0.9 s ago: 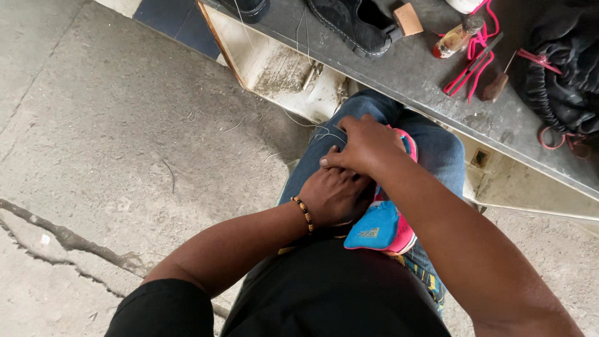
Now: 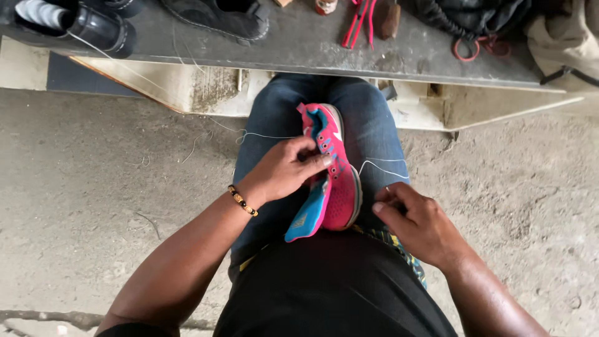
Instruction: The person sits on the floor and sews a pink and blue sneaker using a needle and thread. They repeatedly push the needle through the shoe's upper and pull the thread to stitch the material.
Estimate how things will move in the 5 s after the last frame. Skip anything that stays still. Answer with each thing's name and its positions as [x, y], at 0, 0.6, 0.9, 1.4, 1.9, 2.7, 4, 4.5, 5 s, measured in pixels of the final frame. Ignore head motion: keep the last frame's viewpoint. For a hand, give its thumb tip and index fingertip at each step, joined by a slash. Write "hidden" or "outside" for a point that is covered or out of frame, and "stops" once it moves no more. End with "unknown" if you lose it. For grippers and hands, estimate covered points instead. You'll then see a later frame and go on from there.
pink and blue sneaker: [329, 168] [334, 163] [338, 163] [338, 163] [338, 164] [336, 161] [347, 162] [340, 163] [337, 164]
stitching awl needle: [391, 199] [402, 203] [384, 197] [384, 199] [376, 191] [385, 192] [392, 181] [380, 182] [373, 185]
white thread: [367, 162] [367, 162] [367, 162] [367, 162] [367, 162] [367, 162] [318, 149] [326, 169] [310, 175]
left hand: [333, 162]/[323, 164] [357, 187]/[363, 181] [353, 191]/[360, 185] [350, 193]/[357, 186] [350, 196]/[356, 191] [348, 196]/[350, 195] [308, 158]/[304, 153] [315, 167]/[325, 167] [305, 178]/[309, 169]
right hand: [375, 208]/[378, 199] [387, 204]/[380, 196] [383, 206]/[376, 183] [388, 203]/[376, 185] [389, 195]/[376, 188] [382, 198]/[379, 190] [389, 191]/[389, 177] [378, 190]/[393, 189] [370, 190]/[378, 187]

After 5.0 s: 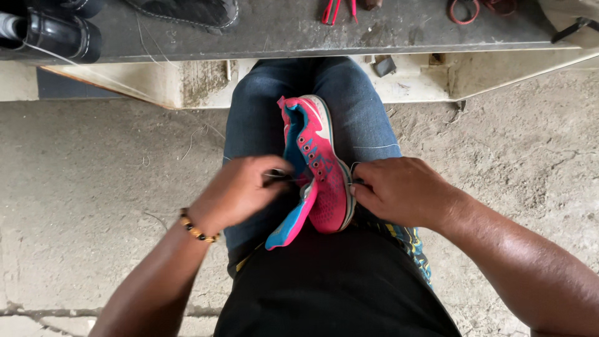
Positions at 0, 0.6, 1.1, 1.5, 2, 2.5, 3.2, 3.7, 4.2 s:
pink and blue sneaker: [316, 165] [320, 168] [326, 169] [328, 169] [326, 172] [326, 170] [326, 172] [324, 171] [322, 169]
stitching awl needle: [357, 183] [359, 181] [361, 180] [364, 183] [393, 172] [381, 170] [385, 170] [375, 178] [376, 181]
white thread: [292, 179] [297, 188] [240, 174] [241, 175] [254, 178] [265, 178] [267, 178] [363, 169] [361, 174]
left hand: [285, 184]/[289, 173] [289, 188]/[305, 181] [326, 194]/[333, 191] [320, 198]/[333, 194] [317, 189]/[325, 179] [322, 188]/[333, 179] [316, 192]/[332, 174] [289, 187]/[300, 162] [246, 160]/[241, 132]
right hand: [352, 189]/[363, 184] [352, 187]/[372, 186] [362, 187]/[370, 183] [364, 188]/[370, 187] [359, 194]/[399, 176] [386, 178]/[380, 190] [392, 180]/[377, 180] [351, 211]/[369, 181] [375, 193]/[372, 178]

